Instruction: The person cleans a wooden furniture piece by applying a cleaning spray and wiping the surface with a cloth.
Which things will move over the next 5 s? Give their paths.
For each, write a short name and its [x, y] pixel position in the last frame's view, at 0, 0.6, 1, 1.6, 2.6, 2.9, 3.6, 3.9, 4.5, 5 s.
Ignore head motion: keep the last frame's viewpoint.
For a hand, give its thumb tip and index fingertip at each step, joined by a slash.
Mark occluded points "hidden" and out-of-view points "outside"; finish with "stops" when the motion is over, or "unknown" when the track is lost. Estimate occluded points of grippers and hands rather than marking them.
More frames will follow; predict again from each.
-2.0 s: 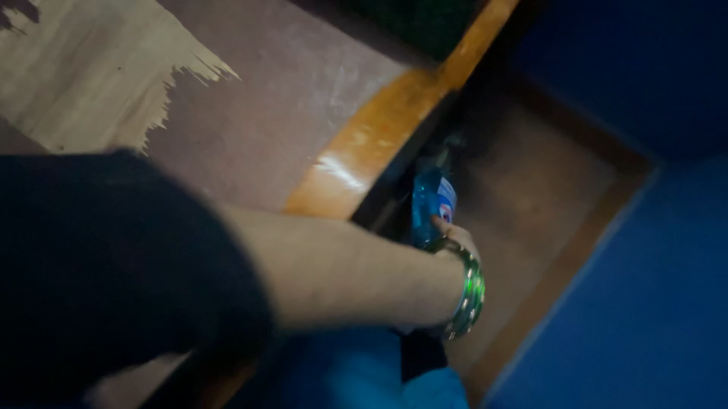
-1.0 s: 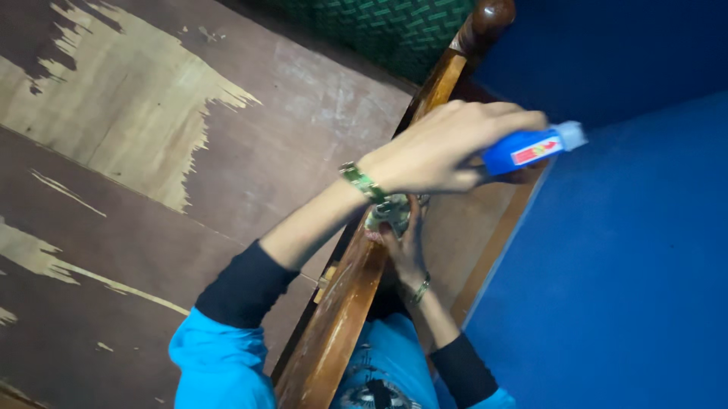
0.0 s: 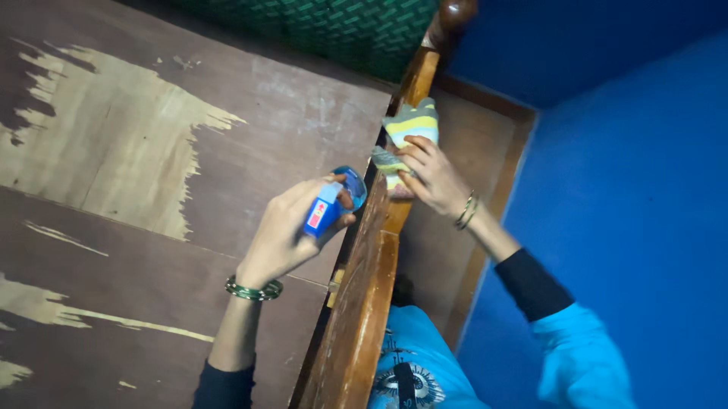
blue spray bottle: [333, 202] [324, 230] [327, 226] [318, 238] [331, 229] [333, 225] [336, 215] stops
yellow and grey striped cloth: [407, 145] [415, 135] [420, 141] [375, 176] [391, 168] [394, 169] [379, 178] [391, 183] [383, 186] [380, 183]
left hand: [354, 222]/[344, 192] [317, 258]/[325, 218] [334, 245]/[332, 218] [339, 236]/[324, 224] [351, 227]/[347, 211] [357, 222]/[354, 208] [365, 212]/[370, 188] [364, 216]/[371, 190] stops
right hand: [402, 172]/[399, 158] [398, 183]/[405, 166] [397, 206]/[404, 198] [388, 204]/[355, 192] [386, 162]/[386, 161] [415, 146]/[416, 150] [414, 157]/[411, 157] [414, 165]/[410, 161] [406, 185]/[395, 181] [402, 177]/[392, 174]

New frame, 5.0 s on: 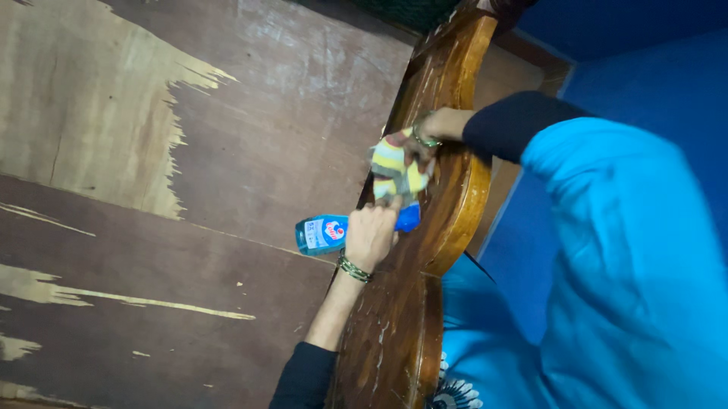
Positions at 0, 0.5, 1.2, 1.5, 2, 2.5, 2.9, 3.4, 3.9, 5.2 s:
blue spray bottle: [354, 228] [359, 228] [355, 223] [361, 215] [381, 185] [384, 179] [390, 181] [399, 195] [400, 203] [394, 244]
yellow and grey striped cloth: [399, 167] [394, 182] [406, 131] [395, 181] [401, 168] [405, 161] [410, 149] [430, 139] [434, 134] [429, 144]
left hand: [390, 228]/[394, 204] [388, 228]/[394, 197] [382, 223]/[386, 192] [386, 217]/[392, 187] [397, 187]/[392, 165] [401, 178]/[395, 161] [407, 186]/[404, 164] [416, 201]/[420, 182] [417, 210]/[419, 191] [415, 247]/[418, 228]
right hand: [426, 164]/[413, 157] [422, 164]/[413, 159] [421, 155]/[411, 148] [426, 161]/[413, 150] [429, 158]/[420, 151] [431, 156]/[423, 149] [432, 151]/[427, 142] [442, 184]/[432, 174] [444, 193]/[436, 181] [443, 183]/[437, 164]

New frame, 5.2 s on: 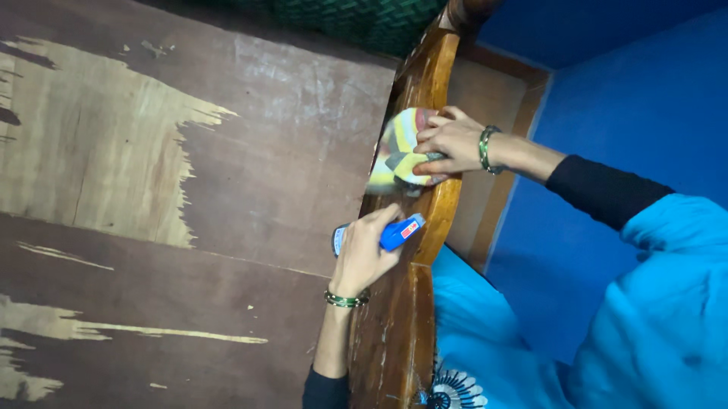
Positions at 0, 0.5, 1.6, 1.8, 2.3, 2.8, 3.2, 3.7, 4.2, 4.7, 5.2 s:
blue spray bottle: [378, 236] [374, 233] [381, 193] [385, 191] [388, 188] [385, 178] [385, 180] [390, 173] [395, 165] [393, 146] [394, 130]
yellow and grey striped cloth: [406, 149] [406, 136] [405, 103] [414, 75] [410, 88] [411, 75] [396, 77] [408, 87] [417, 31] [419, 31] [411, 41]
left hand: [397, 238]/[398, 220] [393, 233]/[392, 216] [401, 191]/[402, 176] [406, 192]/[406, 175] [409, 191]/[409, 170] [408, 174]/[405, 161] [409, 175]/[406, 161] [415, 171]/[412, 153] [419, 165]/[418, 148] [419, 142]/[416, 125] [420, 127]/[418, 108]
right hand: [422, 182]/[416, 166] [421, 146]/[421, 130] [425, 121]/[419, 115] [423, 114]/[420, 102] [419, 124]/[420, 115] [414, 110]/[419, 101] [389, 67]/[382, 81] [419, 96]/[422, 91] [426, 67]/[433, 51] [431, 63]/[433, 54] [425, 43]/[430, 39]

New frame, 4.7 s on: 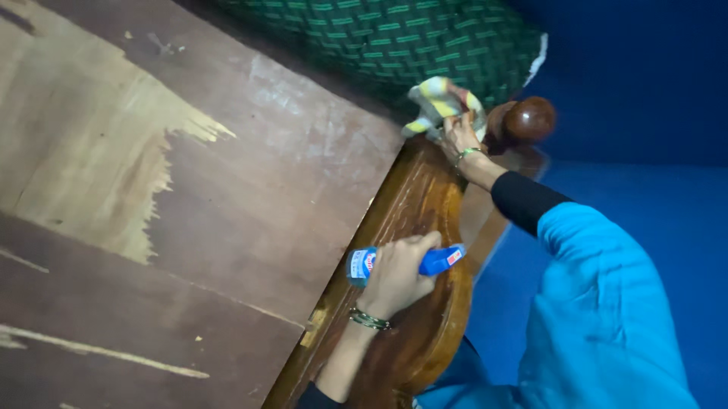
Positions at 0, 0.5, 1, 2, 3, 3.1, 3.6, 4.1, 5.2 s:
blue spray bottle: [404, 262] [410, 251] [405, 245] [413, 233] [402, 225] [403, 226] [405, 229] [394, 238] [397, 272]
yellow and grey striped cloth: [444, 107] [434, 114] [430, 145] [410, 189] [393, 197] [405, 175] [391, 197] [390, 287] [412, 321]
left hand: [432, 267]/[434, 251] [438, 255]/[441, 237] [434, 244]/[435, 231] [434, 233]/[432, 219] [424, 228]/[421, 211] [423, 229]/[420, 213] [424, 232]/[419, 217] [412, 241]/[411, 226] [417, 278]/[415, 260]
right hand: [447, 141]/[451, 131] [447, 122]/[452, 118] [431, 172]/[433, 161] [425, 201]/[429, 194] [416, 210]/[417, 208] [411, 201]/[411, 199] [414, 220]/[411, 217] [419, 255]/[410, 245] [428, 333]/[426, 322]

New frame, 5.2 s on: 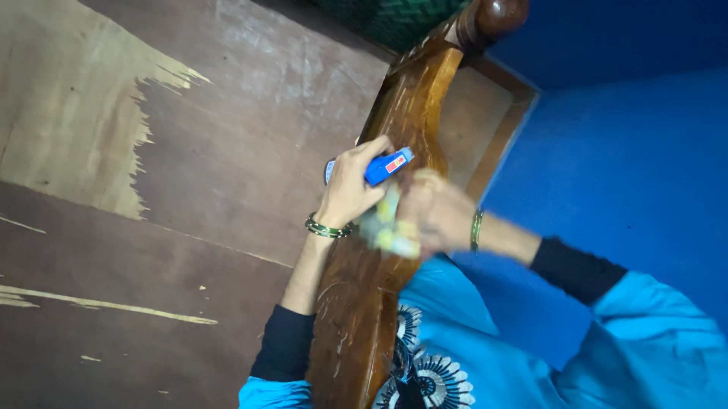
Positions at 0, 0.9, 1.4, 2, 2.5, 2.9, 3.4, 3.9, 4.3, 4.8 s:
blue spray bottle: [370, 169] [369, 209] [352, 235] [341, 239] [329, 247] [312, 285] [288, 345] [287, 374] [271, 399] [268, 399]
yellow and grey striped cloth: [392, 225] [385, 253] [386, 230] [372, 236] [359, 280] [364, 300] [346, 296] [332, 303] [337, 334] [334, 332]
left hand: [390, 175]/[386, 155] [392, 212]/[386, 194] [375, 237]/[369, 218] [364, 246]/[362, 218] [347, 255]/[343, 232] [342, 299]/[334, 276] [316, 356]/[306, 336] [312, 385]/[309, 363] [301, 405]/[292, 384] [293, 403]/[284, 381]
right hand: [409, 234]/[406, 223] [390, 285]/[377, 277] [377, 266]/[378, 259] [368, 277]/[371, 265] [352, 288]/[374, 283] [369, 307]/[381, 300] [371, 328]/[357, 313] [355, 324]/[349, 308] [350, 350]/[357, 334] [362, 341]/[340, 333]

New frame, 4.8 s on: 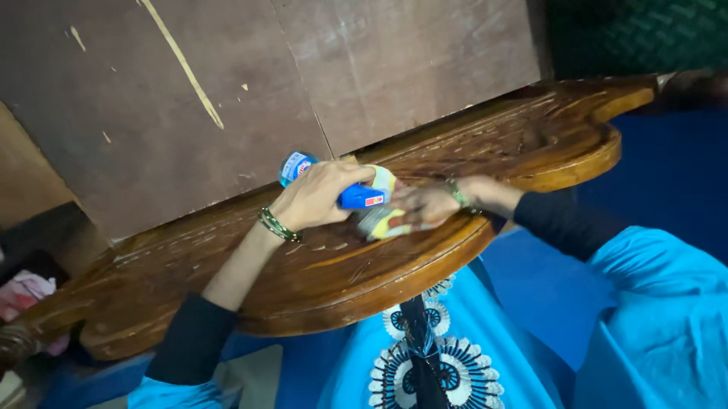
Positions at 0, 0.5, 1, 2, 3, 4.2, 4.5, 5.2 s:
blue spray bottle: [334, 185] [323, 203] [286, 232] [256, 268] [261, 264] [257, 261] stops
yellow and grey striped cloth: [379, 204] [394, 184] [377, 199] [340, 215] [337, 202] [328, 209] [308, 199] [349, 189]
left hand: [350, 209]/[368, 181] [356, 226]/[357, 193] [310, 236]/[305, 214] [285, 262]/[270, 253] [288, 262]/[274, 252] [283, 257]/[264, 250] [275, 267]/[263, 253] [282, 261]/[266, 251]
right hand: [401, 229]/[378, 212] [425, 206]/[405, 199] [415, 205]/[392, 201] [389, 215]/[365, 222] [375, 209]/[367, 216] [352, 212]/[322, 215] [353, 216]/[321, 216] [405, 205]/[379, 204]

